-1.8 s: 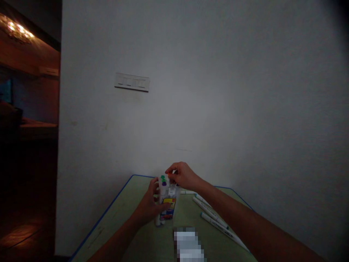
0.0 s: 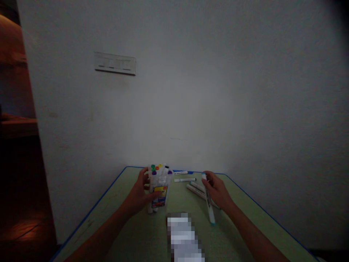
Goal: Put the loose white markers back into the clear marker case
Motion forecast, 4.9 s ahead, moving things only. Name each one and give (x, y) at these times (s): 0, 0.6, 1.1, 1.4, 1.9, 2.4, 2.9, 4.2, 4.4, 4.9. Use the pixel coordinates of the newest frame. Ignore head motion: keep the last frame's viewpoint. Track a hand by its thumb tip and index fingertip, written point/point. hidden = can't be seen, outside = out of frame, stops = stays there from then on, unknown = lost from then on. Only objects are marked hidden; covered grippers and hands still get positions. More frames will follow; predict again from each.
clear plastic marker case: (160, 188) (152, 185) stops
white marker with light blue ends: (209, 199) (200, 183) (196, 190) (194, 194) (194, 195) stops
left hand: (160, 191)/(151, 169) (160, 188)/(148, 170) (160, 188)/(154, 177) stops
right hand: (201, 179)/(201, 175) (205, 178)/(210, 182) (200, 192)/(204, 192) (201, 202)/(202, 202) (200, 204)/(200, 205) stops

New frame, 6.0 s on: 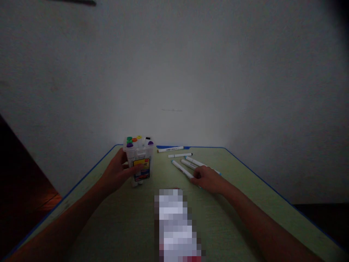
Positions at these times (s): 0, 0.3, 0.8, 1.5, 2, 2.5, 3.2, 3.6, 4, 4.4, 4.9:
white marker with light blue ends: (185, 172) (186, 172) (185, 172) (185, 172) (185, 172) (185, 173) (186, 172) (186, 172) (189, 159) (199, 148) (197, 156)
right hand: (192, 180)/(195, 182) (192, 180)/(194, 182) (193, 180)/(194, 182) (192, 180)/(195, 182) (192, 180)/(195, 182) (193, 180)/(195, 182) (193, 179)/(195, 182) (193, 175)/(195, 182) (193, 165)/(193, 172) (198, 158)/(194, 155) (194, 163)/(190, 158)

